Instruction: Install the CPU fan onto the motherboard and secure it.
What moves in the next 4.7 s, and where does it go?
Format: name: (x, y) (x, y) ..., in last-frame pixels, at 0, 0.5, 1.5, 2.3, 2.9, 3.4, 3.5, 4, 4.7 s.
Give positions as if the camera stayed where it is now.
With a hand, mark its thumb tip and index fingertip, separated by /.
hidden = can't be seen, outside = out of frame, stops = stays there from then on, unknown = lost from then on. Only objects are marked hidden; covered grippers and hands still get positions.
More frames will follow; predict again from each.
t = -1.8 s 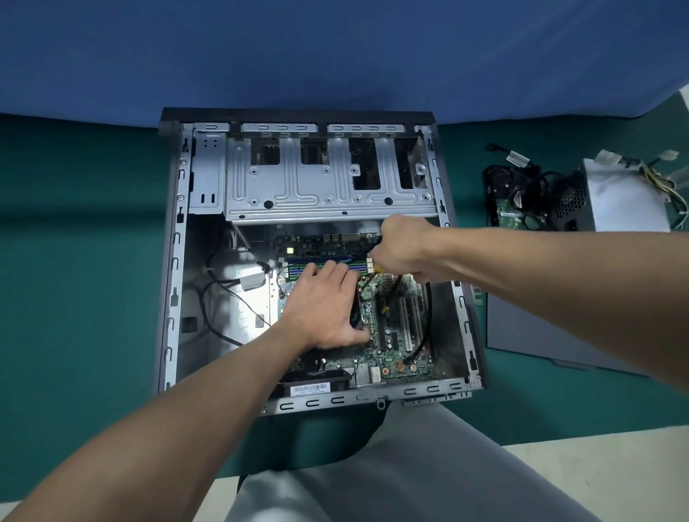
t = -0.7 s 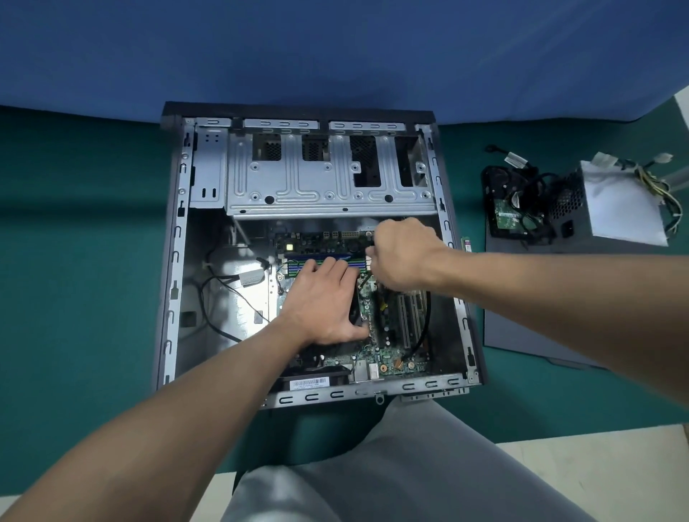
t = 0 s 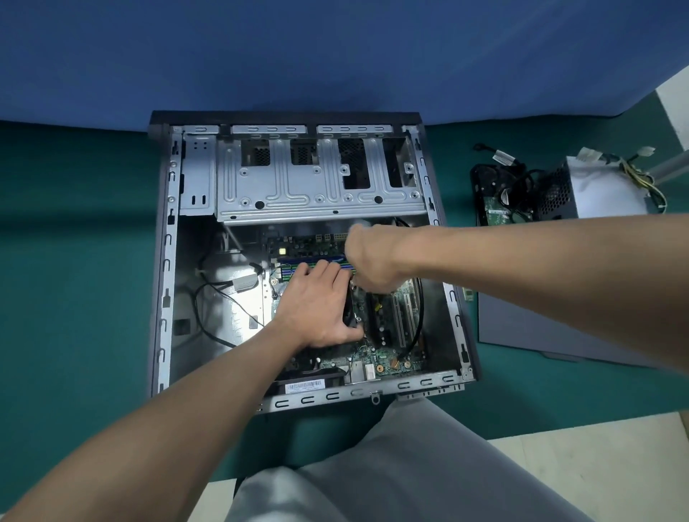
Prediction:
right hand: (370, 264)/(371, 260) (364, 251)/(382, 259) (360, 254)/(372, 265) (362, 263)/(361, 259) (346, 269)/(350, 266) (360, 259)/(353, 249) (347, 270)/(357, 271) (352, 271)/(349, 265) (360, 254)/(368, 261)

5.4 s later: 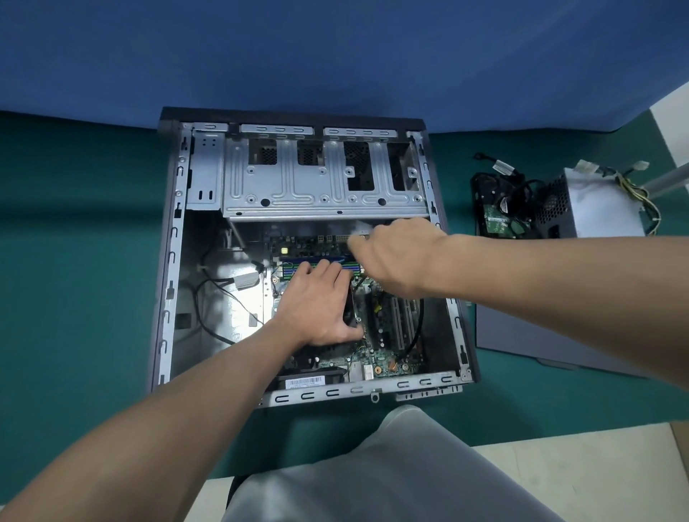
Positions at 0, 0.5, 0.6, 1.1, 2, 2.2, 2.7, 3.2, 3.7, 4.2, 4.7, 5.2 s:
yellow-handled screwdriver: hidden hidden hidden (362, 276) (397, 297) (401, 297) (395, 299) hidden hidden hidden (370, 317) (371, 318)
left hand: (365, 325)/(340, 278) (364, 326)/(339, 274) (365, 326)/(339, 275) (364, 325)/(339, 280) (363, 326)/(340, 274) (363, 327)/(339, 276) (363, 325)/(341, 275) (362, 328)/(339, 280) (362, 327)/(341, 278) (365, 351)/(351, 274) (358, 339)/(345, 262) (358, 331)/(342, 263)
right hand: (368, 256)/(367, 248) (374, 265)/(363, 259) (360, 269)/(360, 267) (365, 263)/(379, 263) (384, 283)/(401, 296) (393, 281)/(407, 294) (384, 288)/(398, 295) (378, 296)/(388, 301) (371, 289)/(370, 287) (367, 299)/(353, 284) (375, 303)/(371, 274) (375, 300)/(393, 301)

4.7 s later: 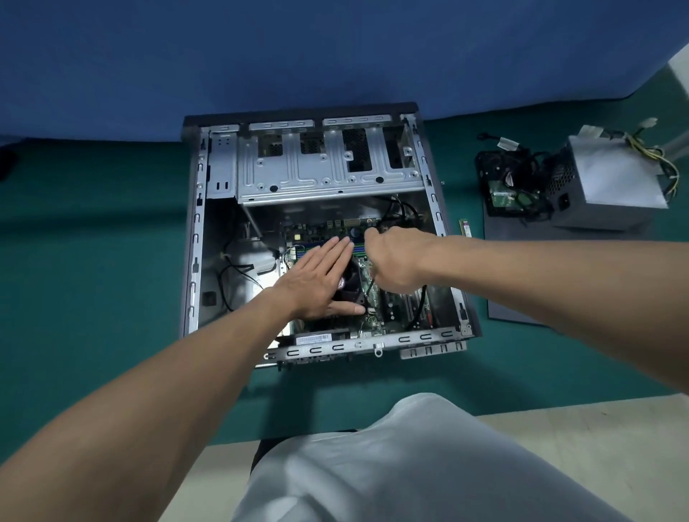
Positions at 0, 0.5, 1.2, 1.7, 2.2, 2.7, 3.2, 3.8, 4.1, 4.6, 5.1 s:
left hand: (365, 308)/(351, 241) (366, 303)/(349, 242) (362, 310)/(346, 239) (374, 320)/(347, 241) (368, 333)/(347, 247) (325, 294)/(343, 241) (334, 299)/(341, 242) (331, 299)/(341, 243) (338, 301)/(345, 242) (338, 297)/(344, 241) (328, 296)/(342, 242)
right hand: (375, 268)/(371, 244) (375, 266)/(389, 263) (377, 260)/(390, 267) (372, 255)/(387, 266) (355, 262)/(360, 267) (371, 249)/(379, 260) (362, 262)/(361, 253) (374, 264)/(370, 254) (359, 270)/(364, 267) (354, 269)/(342, 254) (369, 264)/(368, 257)

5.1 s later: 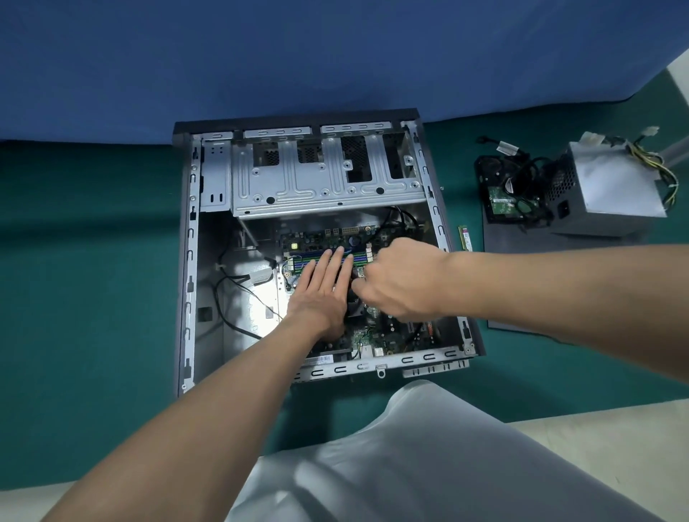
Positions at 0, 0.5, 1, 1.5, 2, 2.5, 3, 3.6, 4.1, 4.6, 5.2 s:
left hand: (327, 308)/(341, 253) (328, 309)/(343, 252) (328, 309)/(342, 252) (333, 311)/(342, 253) (332, 310)/(343, 254) (331, 309)/(340, 254) (331, 310)/(342, 253) (330, 309)/(342, 252) (331, 310)/(343, 253) (374, 315)/(346, 252) (372, 307)/(345, 253)
right hand: (372, 283)/(370, 274) (364, 288)/(363, 279) (360, 290)/(360, 279) (360, 291)/(362, 286) (358, 288)/(352, 273) (367, 279)/(369, 280) (369, 281)/(362, 276) (359, 285)/(371, 283) (357, 286)/(359, 280) (365, 284)/(357, 273) (359, 283)/(353, 275)

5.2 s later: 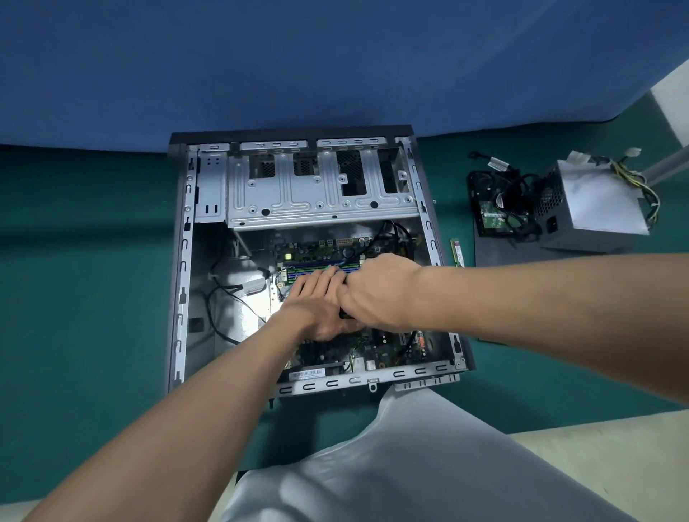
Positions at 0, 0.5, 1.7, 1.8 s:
right hand: (352, 297)/(346, 288) (357, 305)/(349, 289) (363, 306)/(371, 301) (369, 296)/(383, 301)

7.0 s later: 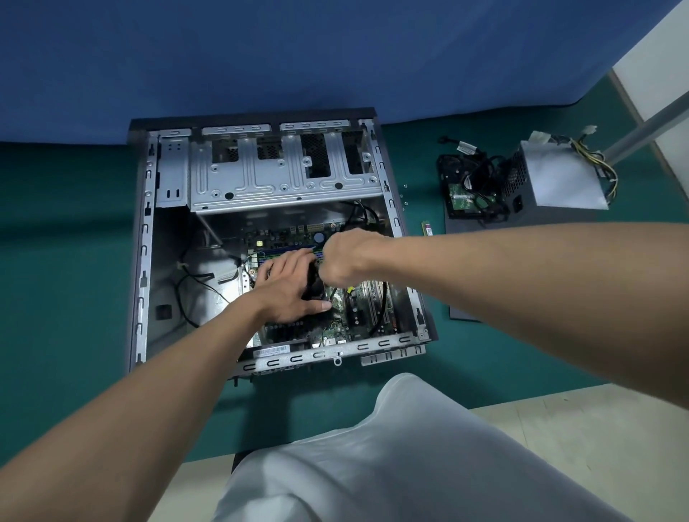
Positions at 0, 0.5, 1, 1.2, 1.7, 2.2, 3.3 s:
yellow-handled screwdriver: hidden hidden hidden (331, 240) (284, 221) (274, 232) hidden
left hand: (331, 301)/(316, 248) (331, 301)/(315, 247) (332, 301)/(317, 248) (340, 295)/(316, 249) (339, 298)/(343, 271) (325, 308)/(334, 293) (316, 299)/(321, 274)

